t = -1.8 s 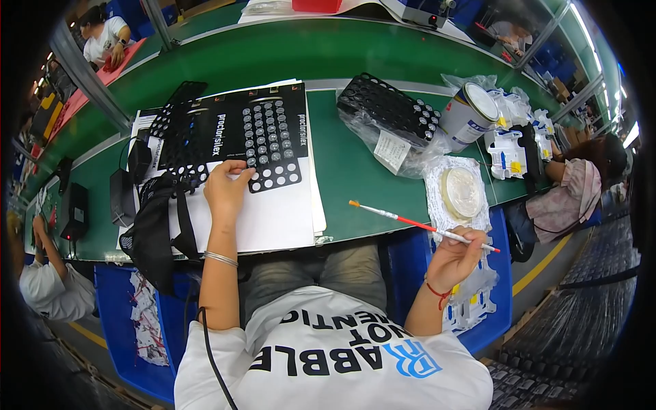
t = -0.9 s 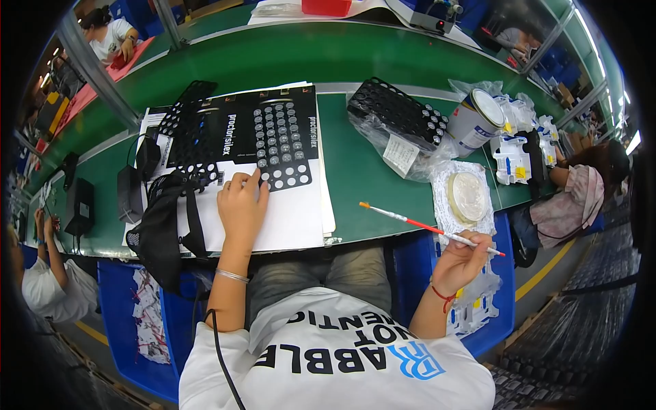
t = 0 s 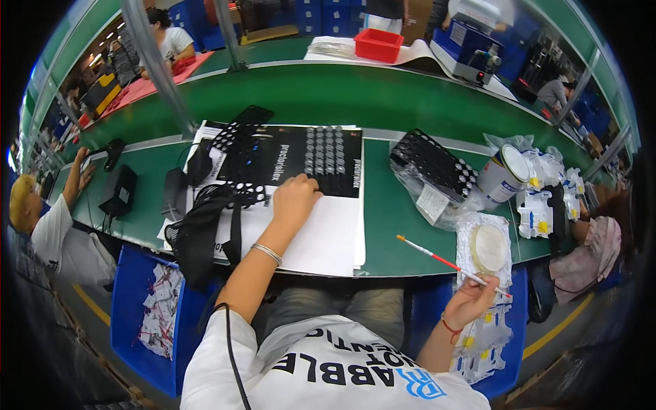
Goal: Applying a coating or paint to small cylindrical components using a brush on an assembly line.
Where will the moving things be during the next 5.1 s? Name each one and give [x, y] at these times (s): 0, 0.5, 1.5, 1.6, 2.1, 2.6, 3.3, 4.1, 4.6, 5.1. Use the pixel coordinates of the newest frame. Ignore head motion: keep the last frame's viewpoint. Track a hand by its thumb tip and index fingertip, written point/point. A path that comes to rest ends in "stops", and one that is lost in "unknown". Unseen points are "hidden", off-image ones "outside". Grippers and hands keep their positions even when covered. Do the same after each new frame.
red and white paintbrush: [454, 266] [444, 264] [417, 239] [417, 238] [420, 237] [434, 226] [433, 227] [504, 260] [521, 288] [523, 290]
black perforated tray filled with components: [326, 160] [359, 119] [326, 83] [317, 83] [262, 99] stops
black perforated tray: [241, 128] [241, 128] [241, 128] [241, 128] [245, 126] [317, 107] [341, 199] stops
small black cylindrical component: hidden hidden hidden hidden hidden hidden hidden hidden [452, 176] [376, 193]
left hand: [318, 194]/[313, 191] [318, 156]/[314, 156] [301, 113]/[296, 113] [296, 112]/[290, 107] [263, 124]/[233, 115] [327, 128]/[305, 94] [338, 182]/[315, 170] [449, 183]/[449, 174] [455, 180]/[451, 171] [369, 199]/[368, 188]
right hand: [497, 283]/[485, 281] [488, 280]/[475, 278] [446, 270]/[440, 261] [447, 270]/[440, 261] [444, 269]/[441, 258] [448, 265]/[446, 250] [445, 265]/[444, 247] [509, 308]/[510, 288] [525, 325]/[525, 309] [531, 294]/[526, 295]

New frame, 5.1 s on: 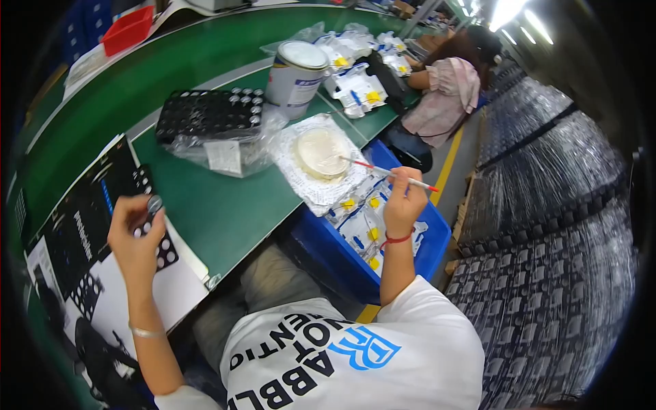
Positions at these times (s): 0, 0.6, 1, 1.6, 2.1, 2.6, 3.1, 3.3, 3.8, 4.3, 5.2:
red and white paintbrush: [387, 172] [322, 183] [251, 210] [248, 214] [255, 204] [264, 198] [280, 194] [281, 194] [284, 195] [355, 186] [390, 173]
black perforated tray: [152, 219] [152, 219] [152, 219] [152, 219] [152, 219] [152, 219] [152, 219] [152, 219] [129, 250] stops
small black cylindrical component: [155, 204] [147, 220] [158, 234] [157, 233] [149, 227] [128, 176] [138, 173] [137, 174] [112, 199] stops
left hand: [154, 214]/[145, 205] [147, 233]/[144, 220] [157, 242]/[159, 230] [156, 241]/[159, 229] [151, 235]/[152, 222] [135, 181]/[128, 177] [141, 179]/[132, 175] [144, 182]/[130, 175] [130, 210]/[88, 195] [217, 113]/[206, 100] [191, 289]/[175, 276]
right hand: [400, 170]/[394, 174] [392, 178]/[373, 180] [323, 191]/[302, 194] [320, 200]/[299, 202] [326, 199]/[307, 197] [323, 201]/[307, 197] [336, 203]/[321, 199] [337, 202]/[321, 198] [340, 202]/[323, 198] [406, 208]/[391, 200] [417, 174]/[405, 175]

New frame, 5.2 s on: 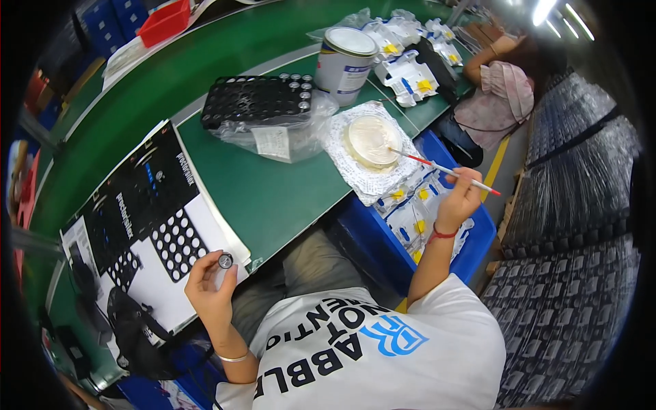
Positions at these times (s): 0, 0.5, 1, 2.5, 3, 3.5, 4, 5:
red and white paintbrush: [444, 169] [310, 215] [289, 225] [302, 178] [302, 178] [339, 189] [434, 174] [445, 169]
small black cylindrical component: [226, 261] [214, 256] [218, 261] [151, 177] [155, 180] [152, 183] stops
small black cylindrical component: hidden hidden hidden hidden hidden hidden [303, 107] [219, 211]
left hand: [233, 267]/[218, 253] [216, 267]/[210, 256] [219, 271]/[214, 259] [153, 183]/[145, 181] [158, 189]/[150, 183] [178, 149]/[168, 140] [306, 118]/[295, 106] [226, 217]/[212, 206]
right hand: [470, 173]/[459, 172] [374, 189]/[355, 197] [344, 195]/[332, 204] [356, 177]/[338, 176] [356, 177]/[337, 176] [401, 189]/[382, 188] [478, 199]/[463, 190] [477, 184]/[464, 177]

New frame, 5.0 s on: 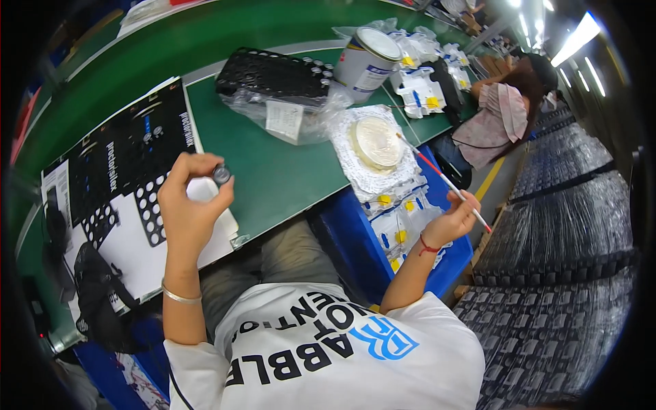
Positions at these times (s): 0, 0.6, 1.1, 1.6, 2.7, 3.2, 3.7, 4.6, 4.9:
red and white paintbrush: [445, 180] [278, 193] [274, 194] [275, 190] [305, 153] [307, 152] [344, 161] [405, 176] [426, 183]
small black cylindrical component: [221, 174] [180, 203] [187, 210] [185, 212] [142, 141] stops
left hand: [227, 182]/[215, 167] [185, 216]/[178, 201] [190, 221]/[186, 211] [188, 223]/[187, 210] [145, 149]/[135, 144] [144, 150]/[134, 144] [141, 155]/[135, 148] [309, 85]/[303, 72] [317, 80]/[307, 71]
right hand: [472, 200]/[461, 191] [347, 180]/[327, 181] [341, 180]/[323, 181] [338, 177]/[321, 177] [362, 163]/[346, 159] [362, 162]/[346, 158] unknown

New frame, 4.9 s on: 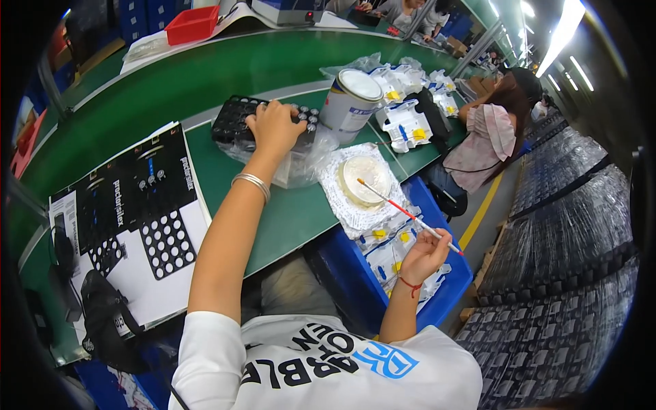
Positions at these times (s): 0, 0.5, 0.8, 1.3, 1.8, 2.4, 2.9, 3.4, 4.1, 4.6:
red and white paintbrush: [411, 215] [431, 209] [431, 203] [430, 206] [272, 217] [258, 232] [264, 230] [407, 197] [404, 183] [343, 203]
small black cylindrical component: hidden [263, 138] [193, 234] [168, 257] [166, 252] [167, 256] [169, 261] [175, 254] stops
left hand: [303, 125]/[293, 116] [261, 148]/[253, 133] [196, 241]/[186, 230] [179, 263]/[168, 252] [178, 254]/[173, 244] [183, 257]/[179, 247] [182, 261]/[181, 250] [181, 265]/[176, 252] [181, 265]/[175, 252] [186, 262]/[180, 251]
right hand: [452, 238]/[440, 231] [459, 226]/[448, 220] [450, 208]/[441, 207] [464, 220]/[452, 215] [329, 205]/[314, 208] [312, 217]/[298, 219] [314, 218]/[302, 219] [449, 218]/[432, 210] [424, 181]/[415, 183] [399, 206]/[384, 206]

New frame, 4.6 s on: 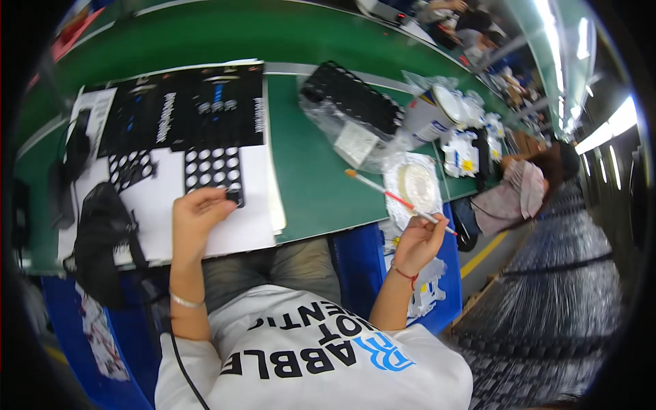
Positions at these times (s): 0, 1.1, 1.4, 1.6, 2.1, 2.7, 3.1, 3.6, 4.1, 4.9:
red and white paintbrush: [402, 202] [329, 210] [333, 207] [346, 197] [354, 189] [361, 189] [379, 202] [439, 224] [462, 235] [465, 234]
small black cylindrical component: [233, 196] [233, 198] [231, 197] [220, 186] [187, 110] [190, 111] [205, 110] stops
small black cylindrical component: hidden hidden hidden hidden hidden hidden hidden hidden [398, 119] [246, 209]
left hand: [228, 207]/[224, 193] [234, 207]/[232, 195] [233, 206]/[231, 193] [224, 194]/[221, 178] [187, 115]/[179, 110] [189, 121]/[181, 110] [228, 104]/[221, 88] [384, 129]/[379, 114] [399, 129]/[395, 115] [246, 219]/[241, 203]
right hand: [450, 223]/[438, 218] [390, 219]/[376, 214] [391, 218]/[376, 213] [399, 213]/[384, 207] [404, 209]/[391, 202] [409, 211]/[396, 204] [427, 226]/[413, 218] [471, 258]/[462, 247] [483, 267]/[475, 256] [482, 244]/[473, 241]

